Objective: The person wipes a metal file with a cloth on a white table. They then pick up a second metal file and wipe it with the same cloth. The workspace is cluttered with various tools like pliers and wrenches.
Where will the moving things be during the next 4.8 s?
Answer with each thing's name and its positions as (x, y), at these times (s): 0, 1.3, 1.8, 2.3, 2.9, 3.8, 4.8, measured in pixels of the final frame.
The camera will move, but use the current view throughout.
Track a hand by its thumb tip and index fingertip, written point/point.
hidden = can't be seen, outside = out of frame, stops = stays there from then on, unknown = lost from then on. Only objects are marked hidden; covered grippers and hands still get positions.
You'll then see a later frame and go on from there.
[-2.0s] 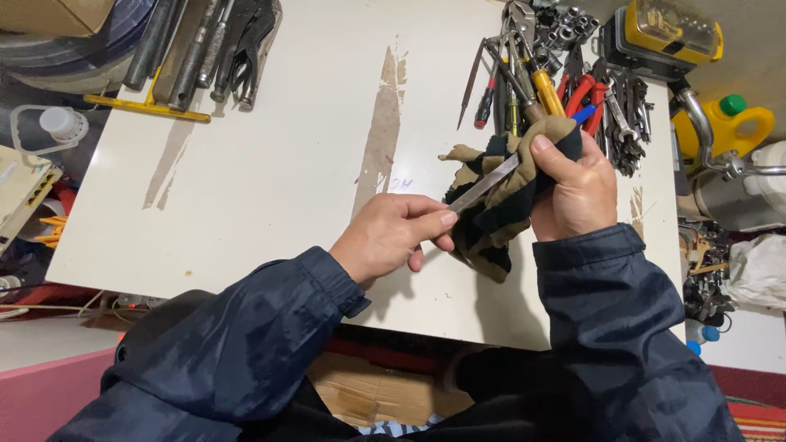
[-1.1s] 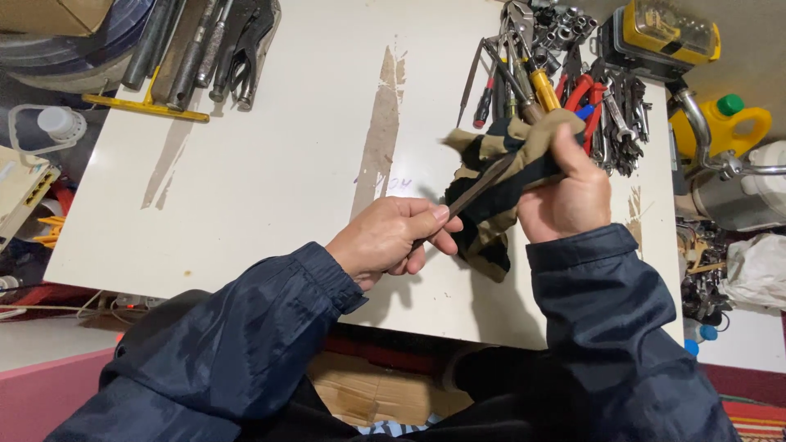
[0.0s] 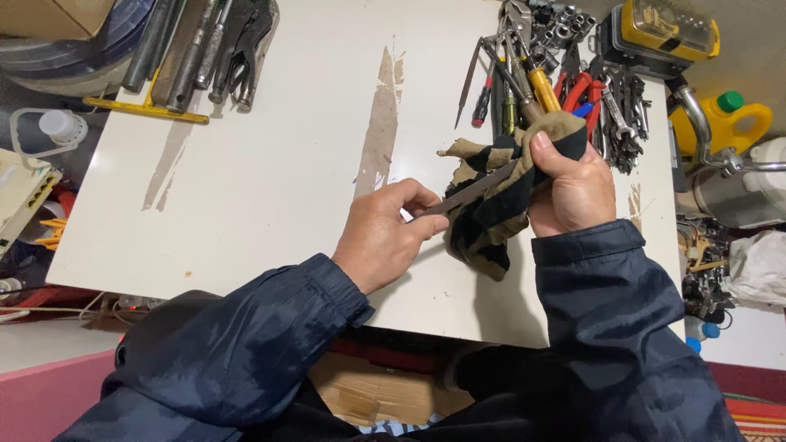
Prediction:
flat metal file: (476, 189) (464, 181) (463, 186) (468, 186) (453, 185) (455, 198) (461, 195)
khaki and black cloth: (504, 196) (473, 195) (484, 195) (488, 192) (474, 193) (479, 196) (490, 195)
left hand: (442, 220)/(438, 207) (442, 199)/(450, 206) (447, 200)/(458, 213) (445, 202)/(457, 216) (441, 197)/(451, 216) (449, 214)/(447, 216) (452, 212)/(450, 221)
right hand: (532, 128)/(537, 120) (483, 152)/(477, 140) (504, 134)/(498, 130) (518, 136)/(515, 132) (485, 147)/(489, 139) (512, 144)/(500, 144) (536, 136)/(527, 130)

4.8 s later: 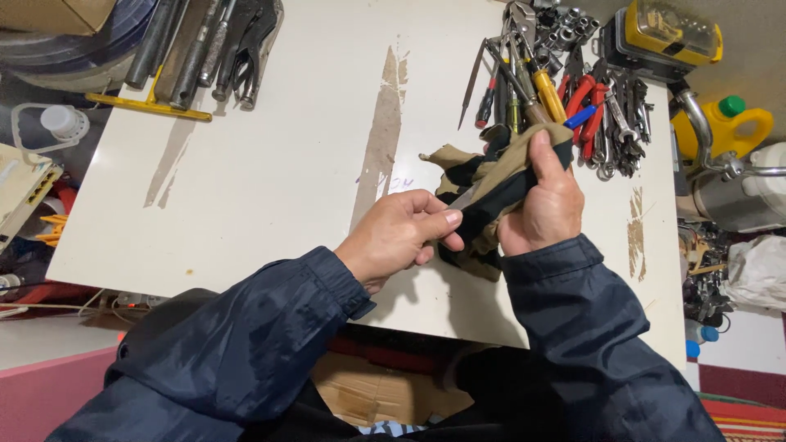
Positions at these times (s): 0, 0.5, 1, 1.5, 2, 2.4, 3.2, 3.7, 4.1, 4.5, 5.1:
flat metal file: (465, 196) (452, 191) (453, 188) (456, 196) (459, 209) (469, 224) (459, 245) (454, 217) stops
khaki and black cloth: (494, 196) (477, 199) (473, 204) (478, 205) (473, 206) (491, 212) (477, 220) (476, 219) (461, 224) (472, 226) (466, 228)
left hand: (457, 214)/(454, 222) (446, 198)/(450, 214) (445, 193)/(454, 216) (445, 205)/(455, 231) (457, 210)/(467, 231) (449, 240)/(459, 261) (445, 259)/(452, 265) (448, 220)/(448, 225) (437, 222)/(442, 232) (444, 225)/(449, 228) (443, 220)/(446, 219)
right hand: (541, 138)/(532, 132) (500, 144)/(493, 144) (482, 156)/(479, 158) (484, 159)/(479, 159) (486, 164)/(484, 167) (519, 147)/(518, 152) (510, 149)/(504, 146) (501, 160)/(486, 163) (474, 170)/(476, 172) (479, 159)/(478, 175) (463, 165)/(463, 180)

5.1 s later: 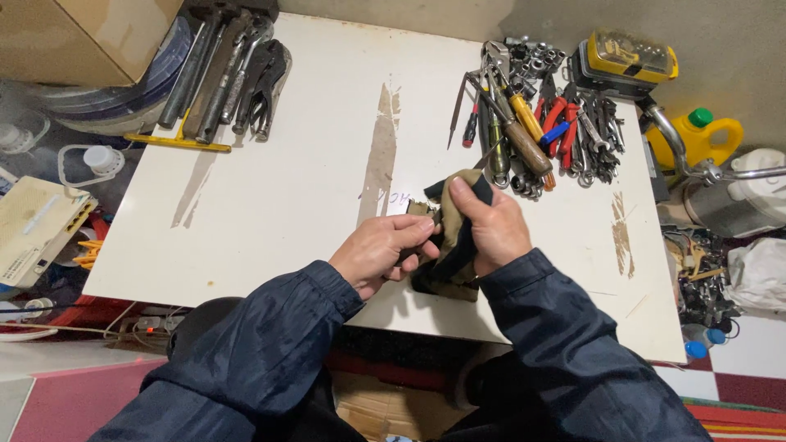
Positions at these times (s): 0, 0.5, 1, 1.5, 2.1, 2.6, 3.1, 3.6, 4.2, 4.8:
flat metal file: (437, 219) (431, 223) (448, 210) (453, 207) (467, 203) (447, 210) (459, 202) (455, 205) (450, 204) (459, 203)
khaki and black cloth: (453, 230) (447, 231) (470, 220) (474, 218) (491, 210) (466, 222) (479, 220) (473, 221) stops
left hand: (432, 222)/(436, 224) (426, 225)/(436, 237) (429, 227)/(440, 242) (432, 226)/(444, 242) (433, 228)/(448, 245) (429, 219)/(447, 234) (435, 222)/(439, 222) (437, 223)/(444, 230) (438, 231)/(432, 224) (438, 227)/(432, 201)
right hand: (446, 175)/(448, 188) (443, 182)/(444, 204) (487, 143)/(482, 165) (492, 144)/(488, 164) (544, 127)/(530, 156) (483, 164)/(478, 171) (497, 154)/(496, 165) (490, 162)/(484, 171) (484, 162)/(484, 172) (476, 170)/(487, 164)

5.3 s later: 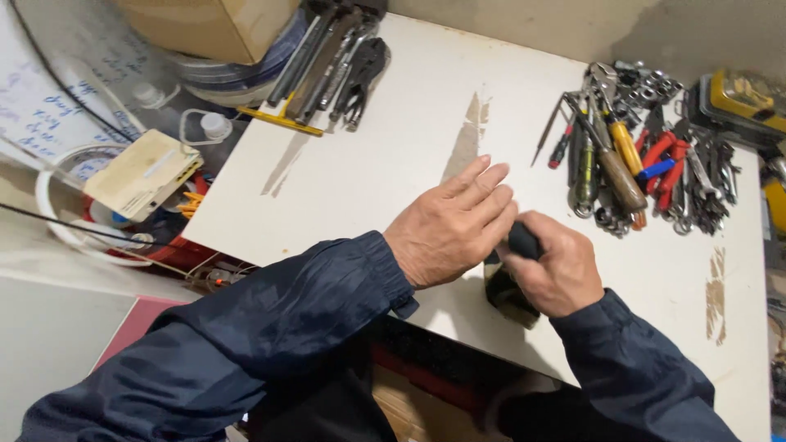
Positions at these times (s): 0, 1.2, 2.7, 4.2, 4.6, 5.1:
flat metal file: hidden (299, 114) (302, 40) (305, 40) (307, 37) (294, 57)
khaki and black cloth: (513, 273) (569, 274) (565, 266) (551, 266) (551, 264) (552, 272)
left hand: (506, 209)/(511, 200) (285, 145)/(284, 144) (299, 81)/(296, 70) (291, 80)/(301, 83) (305, 74)/(298, 76) (272, 113)/(261, 100)
right hand: (504, 251)/(515, 240) (589, 246)/(599, 237) (579, 259)/(588, 244) (557, 267)/(565, 242) (558, 267)/(569, 236) (550, 277)/(561, 249)

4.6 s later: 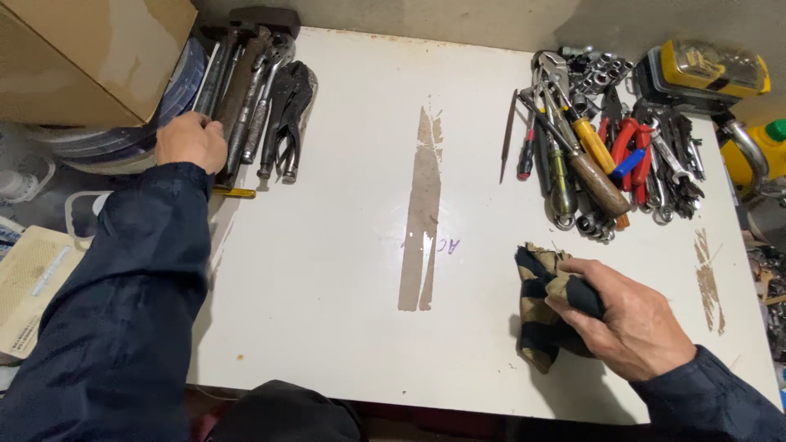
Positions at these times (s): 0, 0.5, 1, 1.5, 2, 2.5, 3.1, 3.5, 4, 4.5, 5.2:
flat metal file: (205, 79) (194, 107) (193, 105) (194, 103) (194, 102) (197, 101) (198, 102) (190, 104) hidden hidden hidden
left hand: (214, 123)/(207, 125) (185, 179)/(165, 166) (202, 180)/(188, 166) (204, 182)/(196, 169) (198, 179)/(188, 138) (193, 179)/(214, 152) (207, 171)/(215, 151) (242, 166)/(212, 151) (336, 152)/(335, 148) (510, 180)/(498, 182) (493, 197)/(472, 195)
right hand: (558, 307)/(560, 267) (550, 316)/(553, 277) (560, 307)/(559, 274) (560, 307)/(560, 273) (560, 308)/(559, 272) (561, 309)/(557, 270) (560, 308)/(557, 273) (559, 304)/(564, 264) (532, 340)/(533, 290) (546, 351)/(534, 299) (541, 348)/(541, 288)

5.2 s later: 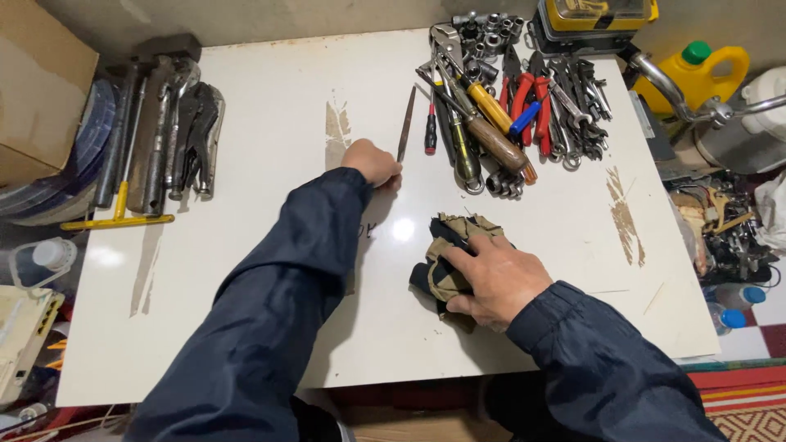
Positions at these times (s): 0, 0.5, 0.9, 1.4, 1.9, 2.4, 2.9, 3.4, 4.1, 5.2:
slim tapered metal file: (407, 125) (376, 185) (408, 186) (412, 244) (408, 263) (405, 210) (404, 245) (412, 262) (383, 250) (403, 242)
khaki and black cloth: (454, 264) (450, 283) (396, 255) (472, 204) (441, 196) (378, 257) (463, 185) (436, 212) (401, 240) (452, 189)
left hand: (405, 174)/(389, 176) (368, 243)/(371, 229) (389, 284)/(392, 269) (389, 312)/(396, 288) (387, 315)/(399, 296) (381, 299)/(387, 290) (383, 303)/(401, 282) (389, 286)/(412, 274) (370, 259)/(387, 255) (374, 275)/(396, 267)
right hand: (449, 308)/(446, 252) (453, 291)/(431, 263) (418, 282)/(391, 228) (484, 200)/(489, 160) (465, 210)/(451, 183) (415, 273)/(384, 242) (477, 172)/(475, 150) (431, 215)/(439, 176) (408, 255)/(403, 223) (474, 218)/(453, 180)

